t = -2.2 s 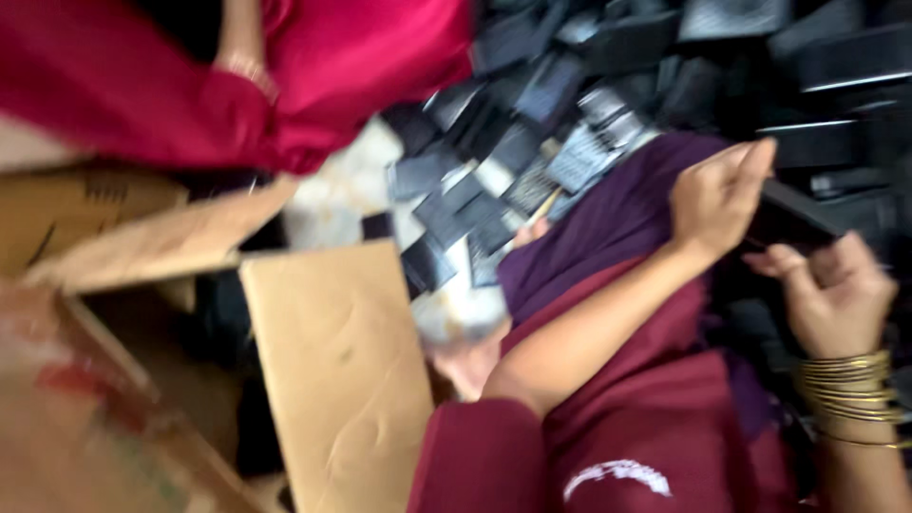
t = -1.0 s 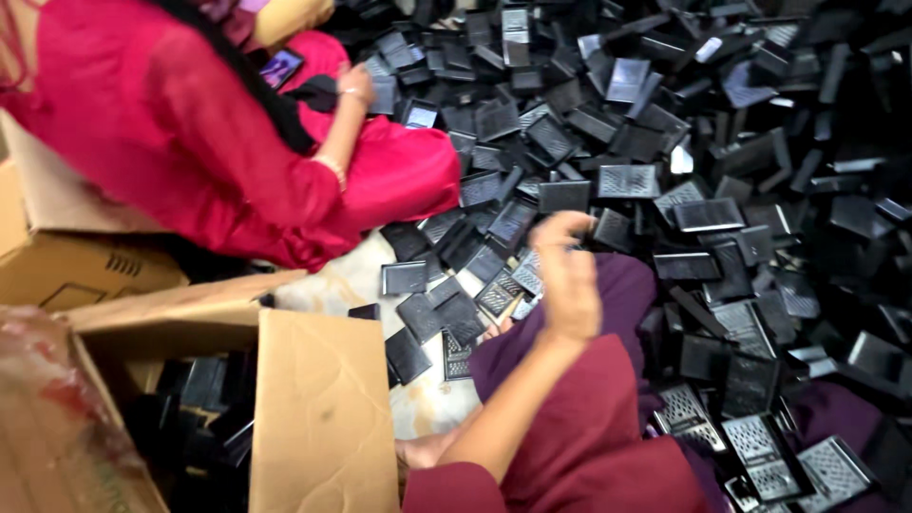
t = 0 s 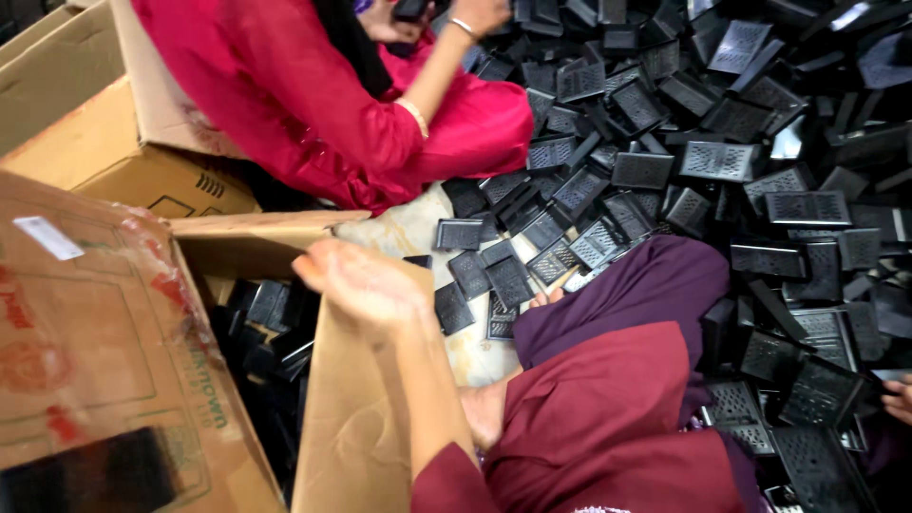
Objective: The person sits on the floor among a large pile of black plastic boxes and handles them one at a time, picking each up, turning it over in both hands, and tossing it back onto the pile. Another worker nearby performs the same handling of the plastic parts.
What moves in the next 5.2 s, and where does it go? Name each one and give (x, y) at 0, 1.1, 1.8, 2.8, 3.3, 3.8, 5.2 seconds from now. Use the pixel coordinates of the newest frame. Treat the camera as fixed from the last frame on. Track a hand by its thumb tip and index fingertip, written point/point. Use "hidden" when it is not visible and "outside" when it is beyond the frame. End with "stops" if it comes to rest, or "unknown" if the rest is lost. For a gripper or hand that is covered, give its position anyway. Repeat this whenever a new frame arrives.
left hand: (325, 257)/(290, 256) (479, 262)/(431, 259) (486, 268)/(449, 257) (493, 231)/(466, 211) (482, 248)/(449, 221) (597, 237)/(585, 201) (709, 299)/(720, 300)
right hand: (884, 375)/(881, 371) (896, 393)/(886, 386) (892, 390)/(885, 390) (886, 386)/(876, 384) unknown

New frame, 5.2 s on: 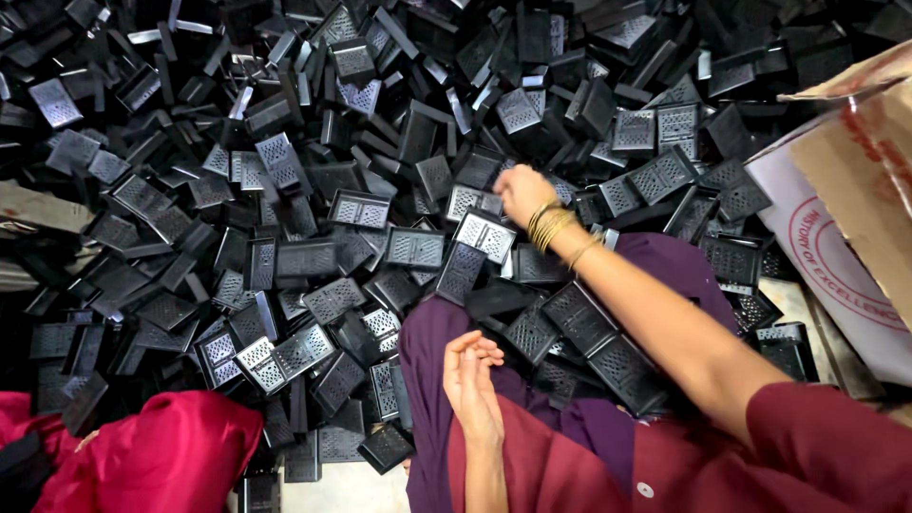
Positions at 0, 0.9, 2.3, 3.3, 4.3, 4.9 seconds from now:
black plastic box: hidden (540, 181) (522, 322) (542, 323) (829, 176) hidden
left hand: (468, 348)/(475, 334) (478, 276)/(465, 255) (475, 313)/(480, 272) (513, 302)/(499, 269) (431, 324)/(452, 290) (450, 286)/(434, 280)
right hand: (497, 189)/(493, 188) (536, 203)/(556, 154) (539, 367)/(524, 293) (538, 355)/(526, 280) (787, 249)/(741, 222) (489, 216)/(486, 189)

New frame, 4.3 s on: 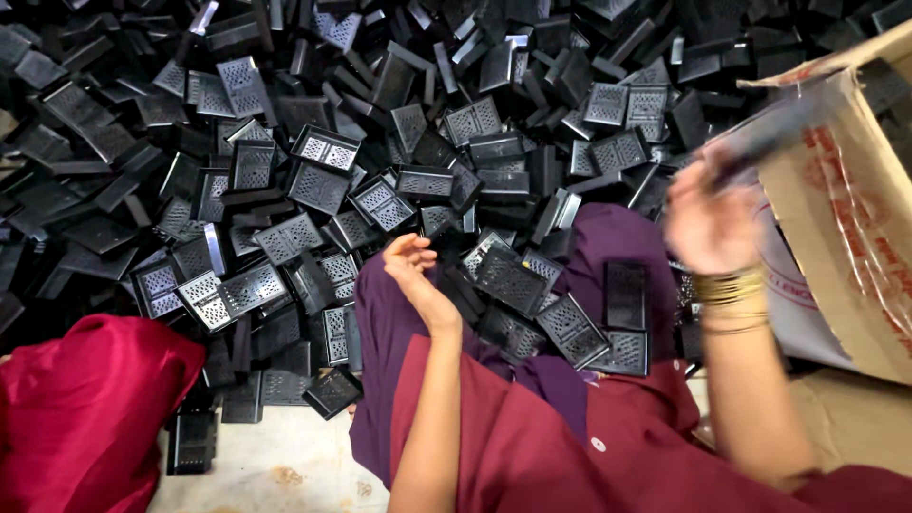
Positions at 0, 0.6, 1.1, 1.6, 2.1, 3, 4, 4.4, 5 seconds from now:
black plastic box: hidden hidden hidden (512, 155) (629, 231) (485, 249) (488, 263) stops
left hand: (391, 263)/(415, 235) (413, 233)/(398, 227) (404, 245)/(354, 249) (422, 239)/(393, 227) (389, 211)/(391, 193) (443, 246)/(451, 213) stops
right hand: (726, 202)/(691, 176) (459, 171)/(459, 144) (507, 127)/(508, 120) (506, 163)/(504, 138) (617, 237)/(637, 194) (499, 276)/(507, 216) (490, 300)/(489, 231) stops

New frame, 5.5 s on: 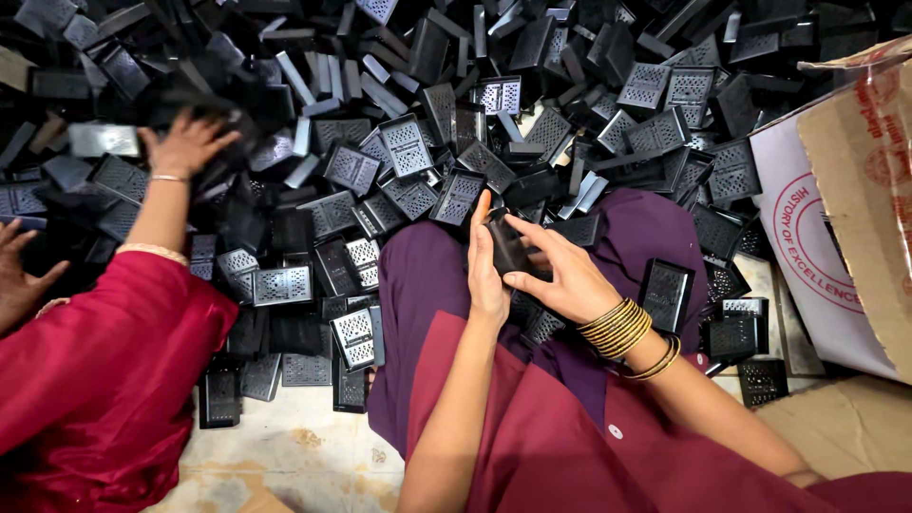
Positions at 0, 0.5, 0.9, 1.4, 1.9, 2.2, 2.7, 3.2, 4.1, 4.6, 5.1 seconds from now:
black plastic box: (509, 245) (511, 248) (515, 239) (512, 250) (509, 265) (495, 264) (509, 256) hidden hidden hidden hidden
left hand: (476, 225)/(485, 194) (485, 230)/(493, 194) (484, 228)/(492, 196) (479, 230)/(490, 201) (446, 231)/(471, 245) (419, 230)/(458, 250) (453, 217)/(478, 237) (404, 269)/(395, 265) (345, 281)/(332, 280) outside (549, 133)/(549, 120)
right hand: (509, 284)/(509, 216) (512, 282)/(511, 206) (509, 274)/(514, 204) (507, 285)/(506, 217) (522, 283)/(516, 252) (510, 286)/(511, 260) (520, 285)/(523, 259) (607, 216)/(603, 206) (593, 205)/(588, 204) (588, 203)/(586, 204) (590, 196)/(590, 199)

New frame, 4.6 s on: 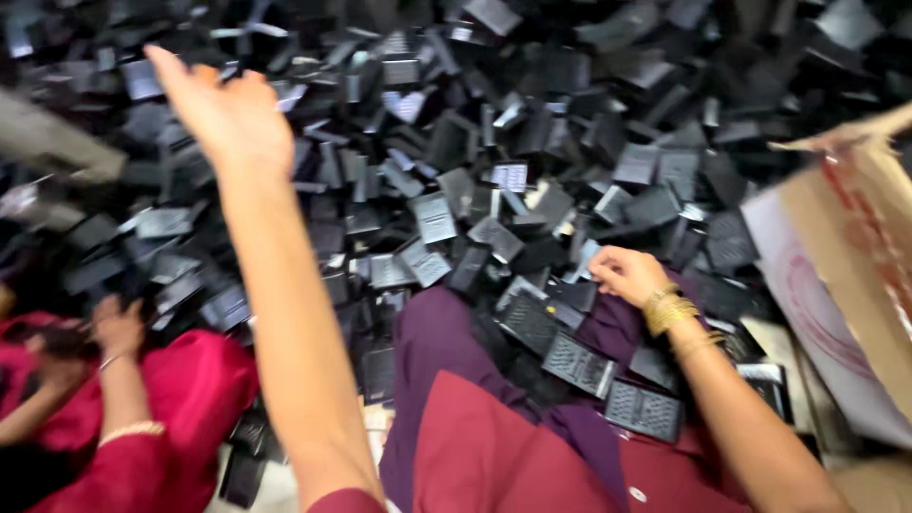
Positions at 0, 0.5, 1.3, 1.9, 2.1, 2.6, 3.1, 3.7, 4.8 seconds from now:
black perforated plastic box: hidden (557, 207) (557, 207) (555, 207) (542, 214) (555, 279) (527, 301) (532, 307) (757, 258)
left hand: (148, 50)/(200, 18) (552, 207)/(553, 195) (534, 213)/(510, 211) (565, 223)/(546, 214) (542, 213)/(546, 216) (534, 273)/(539, 253) (489, 278)/(528, 255) (498, 284)/(511, 258) (450, 286)/(475, 270)
right hand: (593, 269)/(591, 269) (594, 262)/(594, 265) (587, 259)/(588, 258) (588, 256)/(589, 255) (590, 250)/(591, 252) (571, 284)/(572, 278) (581, 307)/(589, 282) (578, 340)/(587, 294) (768, 286)/(740, 241)

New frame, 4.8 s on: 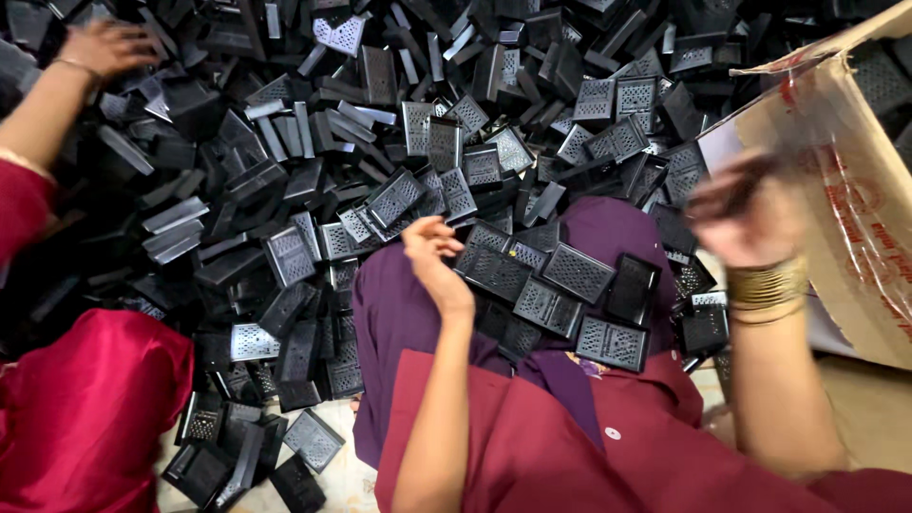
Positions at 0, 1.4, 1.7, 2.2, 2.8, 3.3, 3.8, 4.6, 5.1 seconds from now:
black perforated plastic box: hidden (496, 226) (510, 232) (528, 211) (512, 237) (506, 250) (478, 273) hidden hidden
black plastic box half: hidden (596, 207) (586, 187) hidden hidden hidden hidden hidden hidden
left hand: (412, 242)/(436, 222) (426, 220)/(449, 185) (459, 217)/(483, 194) (506, 215)/(511, 188) (483, 224)/(491, 194) (472, 224)/(481, 194) (407, 238)/(443, 264) (433, 217)/(454, 215) (433, 211)/(438, 204)
right hand: (738, 215)/(710, 170) (593, 242)/(609, 206) (577, 223)/(601, 200) (528, 251)/(539, 188) (509, 266)/(519, 196) (500, 282)/(502, 214) (497, 292)/(488, 260) (575, 181)/(569, 161) (463, 106)/(475, 50)

